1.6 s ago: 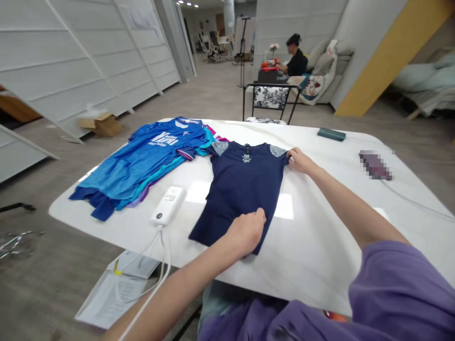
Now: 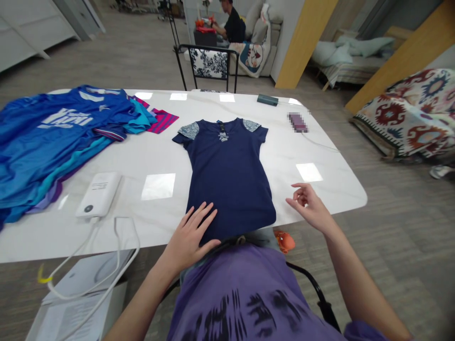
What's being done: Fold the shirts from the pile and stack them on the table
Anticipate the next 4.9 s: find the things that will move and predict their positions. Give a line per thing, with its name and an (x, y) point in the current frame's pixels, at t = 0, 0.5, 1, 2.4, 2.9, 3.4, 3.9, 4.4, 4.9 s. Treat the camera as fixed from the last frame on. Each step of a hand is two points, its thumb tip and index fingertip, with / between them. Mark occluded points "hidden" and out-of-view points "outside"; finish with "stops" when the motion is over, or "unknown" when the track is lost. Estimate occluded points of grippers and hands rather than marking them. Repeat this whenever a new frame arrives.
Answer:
navy T-shirt with patterned shoulders: (227, 175) (227, 178) (227, 167) (219, 25) (228, 158) (230, 182) (230, 175) (222, 172) (229, 166)
left hand: (218, 241)/(219, 211) (183, 241)/(198, 232) (179, 218)/(182, 214) outside (194, 209)/(195, 209) (200, 130)/(196, 125) (198, 122)/(188, 116) (188, 203)/(181, 206) (204, 209)/(209, 197)
right hand: (286, 201)/(290, 188) (281, 221)/(268, 217) (296, 198)/(283, 199) outside (296, 191)/(290, 188) (248, 131)/(248, 123) (239, 119)/(243, 114) (186, 122)/(182, 117) (193, 110)/(194, 106)

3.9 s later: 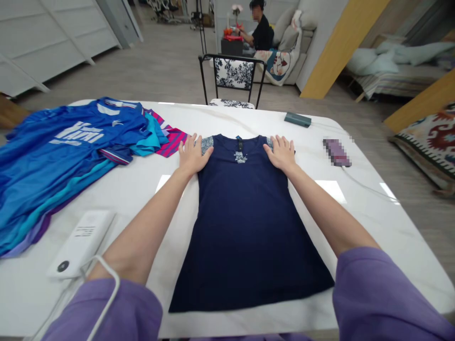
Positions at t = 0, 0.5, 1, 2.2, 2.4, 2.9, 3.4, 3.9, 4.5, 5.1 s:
navy T-shirt with patterned shoulders: (244, 210) (234, 214) (244, 216) (256, 202) (258, 204) (260, 207) (245, 206) (246, 212) (253, 256) (274, 320)
left hand: (213, 149)/(203, 140) (184, 277)/(176, 277) (203, 313)/(213, 301) (314, 292)/(308, 264) (341, 311)/(333, 281) (325, 288)/(330, 277) (263, 299)/(267, 281) (269, 321)/(268, 273) outside (221, 290)/(220, 272)
right hand: (263, 146)/(268, 139) (199, 146)/(196, 138) (209, 135)/(211, 130) (274, 135)/(283, 136) (279, 144)/(286, 143) (277, 146)/(281, 139) (227, 138)/(231, 130) (244, 157)/(246, 146) outside/(281, 337) (335, 296)/(318, 279)

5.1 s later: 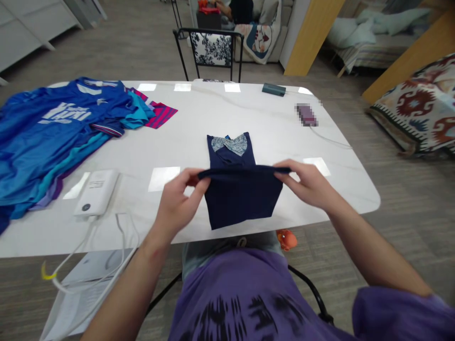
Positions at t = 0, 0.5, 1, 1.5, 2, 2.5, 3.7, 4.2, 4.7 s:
navy T-shirt with patterned shoulders: (238, 188) (234, 166) (235, 163) (233, 161) (233, 160) (233, 161) (392, 141) (335, 171) (341, 168)
left hand: (205, 181)/(205, 176) (224, 150)/(222, 139) (233, 161)/(229, 148) (242, 190)/(239, 166) (242, 189)/(238, 166) (242, 189)/(237, 167) (372, 116)/(366, 93) (301, 155)/(295, 136) (147, 147)/(133, 137)
right hand: (277, 176)/(268, 170) (242, 142)/(247, 134) (248, 139)/(250, 132) (252, 136)/(250, 136) (249, 121)/(251, 121) (249, 136)/(247, 136) outside/(448, 105) (329, 163)/(336, 150) unknown

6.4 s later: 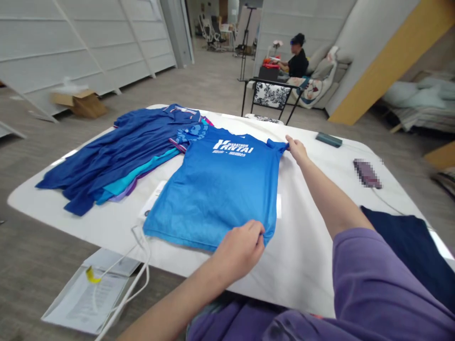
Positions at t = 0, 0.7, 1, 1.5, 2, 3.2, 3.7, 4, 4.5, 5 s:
blue Yantai marathon T-shirt: (220, 185) (301, 223) (283, 212) (294, 206) (289, 224) (288, 216) (274, 222) (271, 222) (295, 219) (303, 226)
left hand: (259, 237)/(264, 237) (266, 163)/(259, 155) (252, 160)/(245, 150) (278, 249)/(276, 218) (256, 186)/(250, 170) (250, 256)/(243, 228) (228, 275)/(222, 277) (227, 276)/(226, 280) (278, 301)/(291, 301) (292, 275)/(295, 248)
right hand: (283, 137)/(286, 144) (324, 167)/(323, 160) (307, 159)/(311, 152) (327, 247)/(329, 217) (339, 202)/(337, 186) (298, 210)/(301, 192) (221, 157)/(229, 154) (223, 152)/(225, 149) (286, 132)/(279, 142) (295, 159)/(293, 155)

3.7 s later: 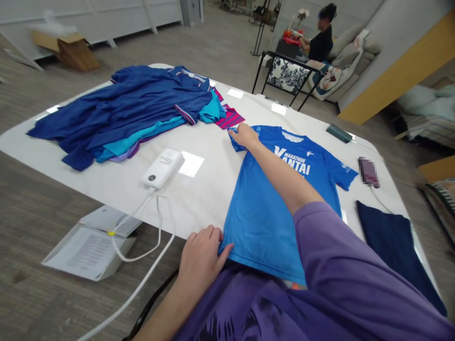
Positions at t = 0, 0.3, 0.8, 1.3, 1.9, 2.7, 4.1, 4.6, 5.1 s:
blue Yantai marathon T-shirt: (274, 204) (271, 203) (295, 203) (299, 210) (295, 207) (286, 214) (288, 203) stops
left hand: (228, 242)/(222, 243) (227, 243)/(225, 245) (273, 267)/(285, 268) (285, 249)/(292, 227) (286, 242)/(293, 217) (303, 145)/(297, 136) (311, 283)/(318, 278) (300, 255)/(306, 239) (294, 270)/(300, 242)
right hand: (230, 133)/(237, 131) (231, 128)/(234, 126) (303, 115)/(292, 127) (303, 147)/(301, 143) (298, 135)/(300, 138) (327, 157)/(329, 158) (306, 129)/(306, 125) (292, 152)/(292, 149) (284, 168)/(281, 157)

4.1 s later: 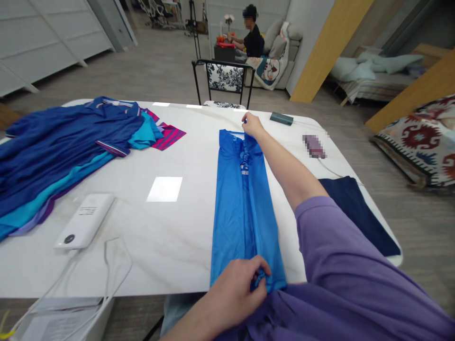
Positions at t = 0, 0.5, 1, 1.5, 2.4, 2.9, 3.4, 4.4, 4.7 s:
blue Yantai marathon T-shirt: (245, 204) (237, 201) (241, 210) (241, 213) outside (244, 202) (247, 204) (399, 226) (365, 220)
left hand: (265, 288)/(272, 279) (252, 260)/(256, 240) (253, 278)/(254, 245) (222, 307)/(232, 272) (214, 317)/(223, 297) (224, 168)/(216, 161) (231, 167)/(227, 165) (349, 185)/(340, 171) (368, 248)/(358, 215)
right hand: (241, 126)/(242, 122) (235, 152)/(236, 148) (227, 172)/(225, 161) (273, 294)/(262, 256) (322, 322)/(299, 300) (259, 168)/(266, 164) (261, 171)/(265, 169) (394, 178)/(400, 173) (348, 194)/(347, 184)

